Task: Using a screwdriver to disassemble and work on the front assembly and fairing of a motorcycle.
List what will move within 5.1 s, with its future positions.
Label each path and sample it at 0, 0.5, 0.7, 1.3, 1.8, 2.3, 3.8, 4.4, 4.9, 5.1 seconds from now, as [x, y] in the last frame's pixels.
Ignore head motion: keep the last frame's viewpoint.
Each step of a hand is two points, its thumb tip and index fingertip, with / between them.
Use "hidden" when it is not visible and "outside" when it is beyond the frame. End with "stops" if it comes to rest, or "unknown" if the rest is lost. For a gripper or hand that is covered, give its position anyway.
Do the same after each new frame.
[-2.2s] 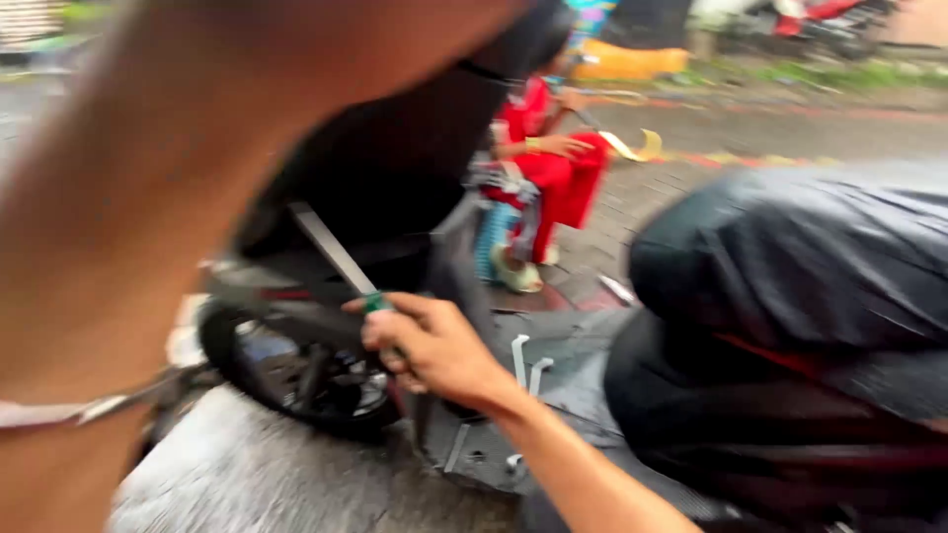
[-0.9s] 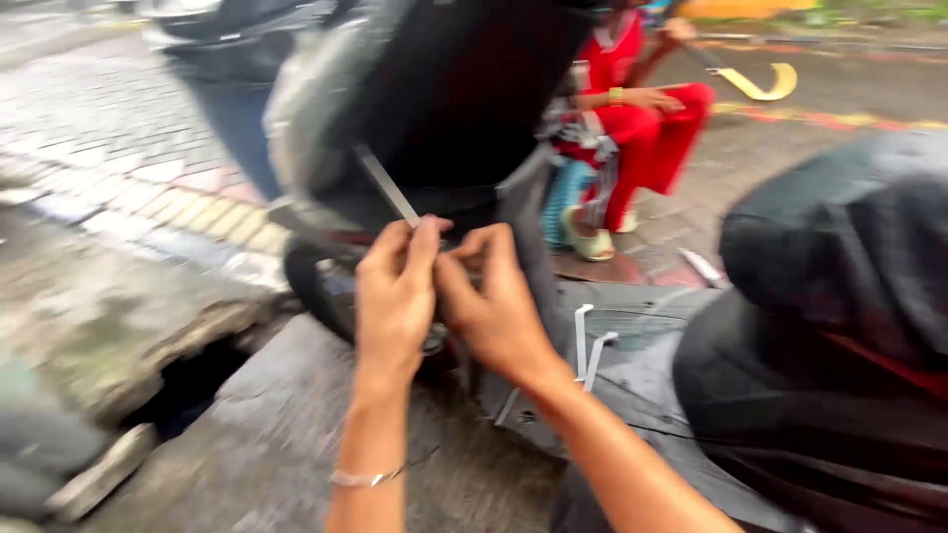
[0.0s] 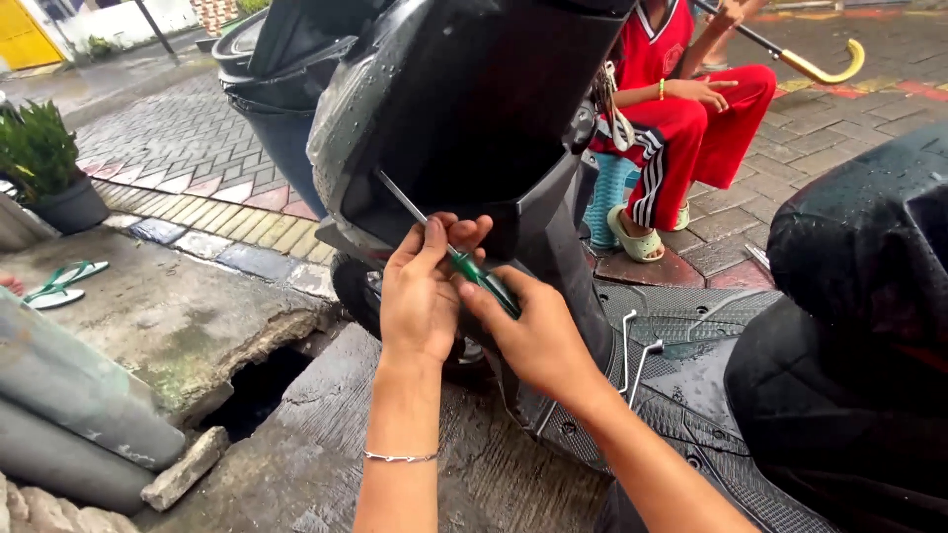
left hand: [434, 219]/[452, 217] [447, 229]/[455, 221] [440, 221]/[454, 216] [434, 226]/[456, 229] [430, 220]/[455, 220] [434, 217]/[446, 213] [413, 198]/[434, 198] [402, 192]/[427, 187] [379, 190]/[384, 182] [371, 189]/[353, 186]
right hand: [470, 277]/[475, 296] [468, 296]/[483, 290] [494, 258]/[481, 319] [496, 261]/[475, 329] [477, 287]/[461, 303] [474, 292]/[481, 269] [464, 304]/[479, 274] [449, 313]/[479, 273] [463, 312]/[481, 274] [458, 312]/[474, 272]

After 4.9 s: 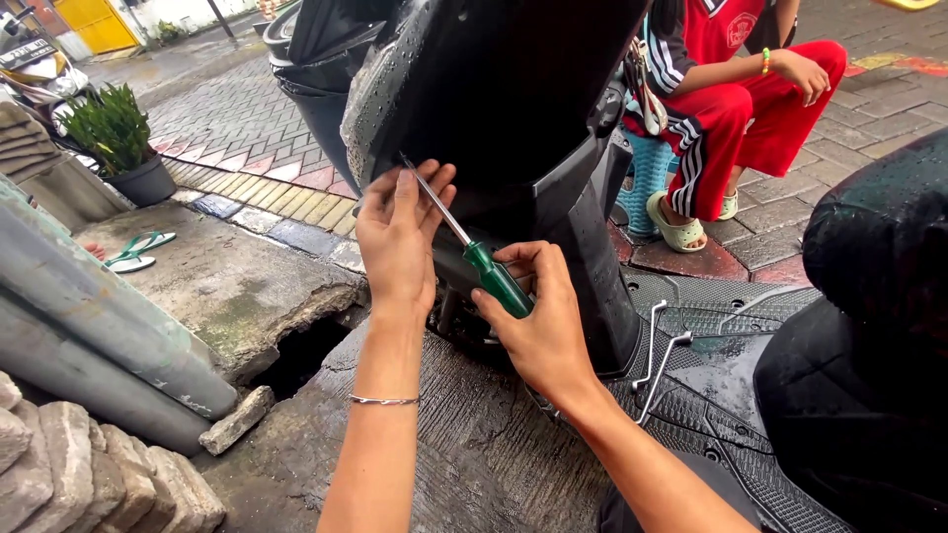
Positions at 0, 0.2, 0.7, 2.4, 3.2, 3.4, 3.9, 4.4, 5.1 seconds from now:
green-handled screwdriver: [467, 241] [463, 244] [482, 282] outside [674, 426] [639, 445] [645, 439] [649, 442] [675, 410]
left hand: [404, 173]/[410, 165] [396, 171]/[381, 169] [403, 163]/[382, 172] [666, 299]/[664, 279] [419, 82]/[406, 112] [413, 118]/[420, 155] [527, 395]/[530, 327] [494, 409]/[530, 335] [484, 312]/[466, 255]
right hand: [480, 291]/[498, 256] [475, 292]/[493, 254] [500, 320]/[502, 282] outside [693, 443]/[681, 438] [655, 468]/[650, 454] [658, 460]/[659, 447] [661, 462]/[661, 450] [696, 439]/[687, 430]

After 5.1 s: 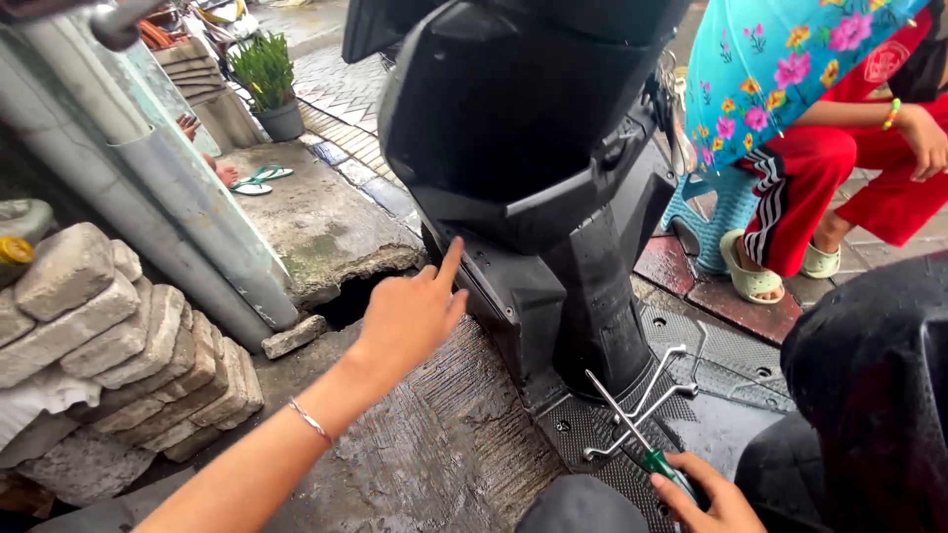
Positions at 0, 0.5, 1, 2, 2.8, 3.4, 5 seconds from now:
green-handled screwdriver: [646, 447] [803, 443] [790, 455] [641, 467] [655, 472] [673, 480] hidden
left hand: [467, 300]/[465, 246] [523, 197]/[518, 178] [535, 178]/[516, 211] [540, 463]/[537, 457] [556, 425]/[559, 415] [672, 423]/[674, 390] unknown
right hand: [655, 481]/[653, 470] [767, 485]/[758, 461] [768, 496]/[751, 474] [624, 485]/[622, 479] [635, 483]/[634, 479] [655, 488]/[649, 494] unknown

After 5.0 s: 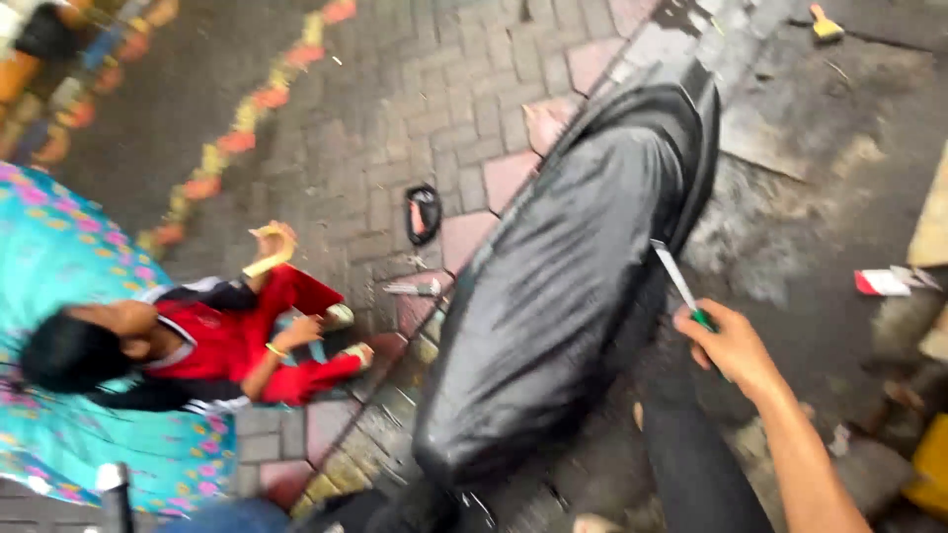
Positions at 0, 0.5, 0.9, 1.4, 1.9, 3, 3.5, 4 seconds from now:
green-handled screwdriver: [692, 306] [761, 338] [699, 208] [641, 156] [657, 160] hidden hidden outside
right hand: [684, 324]/[687, 339] [725, 328]/[711, 336] [668, 206]/[676, 199] [609, 165]/[657, 144] [628, 173]/[671, 149] unknown

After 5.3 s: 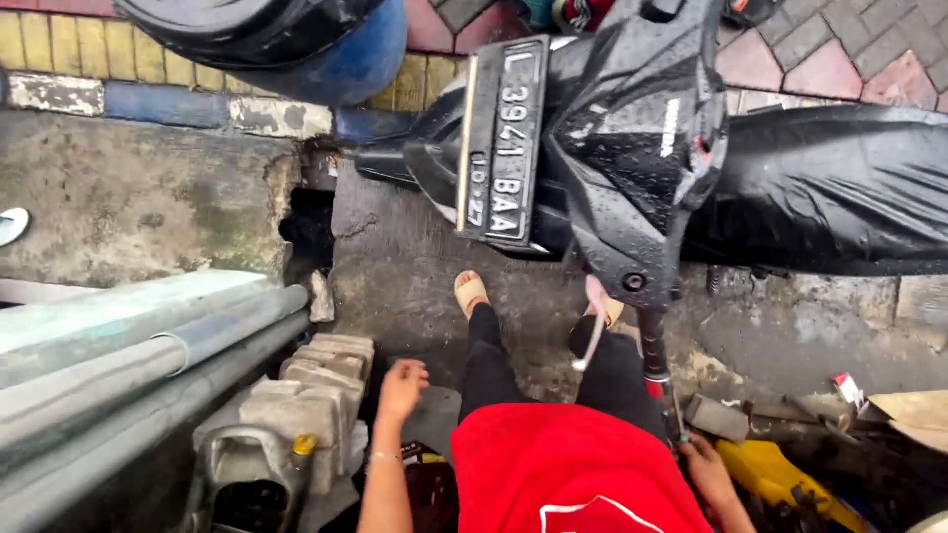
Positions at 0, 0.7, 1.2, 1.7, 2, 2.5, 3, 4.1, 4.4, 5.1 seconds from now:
green-handled screwdriver: [681, 429] [705, 366] [674, 357] [651, 361] [620, 343] [598, 313] [583, 286] [650, 441] [617, 450] [657, 409]
black scooter handlebar assembly: [644, 126] [644, 126] [632, 122] [639, 116] [656, 94] [668, 83] [663, 74] [652, 81] [658, 73] [665, 84]
left hand: [417, 372]/[424, 372] [462, 345]/[463, 344] [589, 351]/[574, 322] [574, 336]/[567, 342] [544, 304]/[541, 311] [526, 264]/[521, 268] [514, 217]/[507, 221] [589, 218]/[559, 193] [590, 214]/[562, 192] [593, 237]/[563, 215]
right hand: [686, 444]/[681, 434] [672, 376]/[695, 369] [646, 363]/[666, 362] [615, 372]/[640, 359] [585, 358]/[597, 348] [564, 320]/[574, 304] [549, 278]/[547, 271] [634, 434]/[635, 442] [605, 451]/[607, 452] [642, 408]/[639, 417]

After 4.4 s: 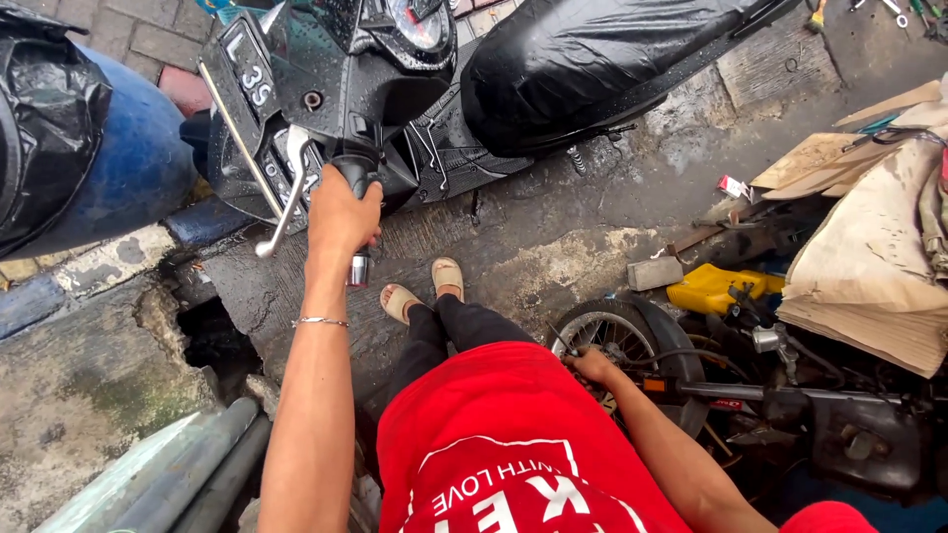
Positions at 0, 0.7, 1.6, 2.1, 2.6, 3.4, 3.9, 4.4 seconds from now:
green-handled screwdriver: [572, 351] [572, 301] [479, 164] [475, 159] [471, 133] [432, 119] [420, 117] [407, 114]
black scooter handlebar assembly: [363, 33] [361, 42] [371, 79] [381, 171] stops
left hand: [374, 188]/[345, 183] [378, 208]/[352, 203] [337, 191]/[331, 163] unknown
right hand: [562, 359]/[567, 358] [560, 308]/[565, 315] [487, 175]/[481, 159] [495, 185]/[490, 159] [498, 154]/[496, 130] [462, 112]/[469, 98] unknown

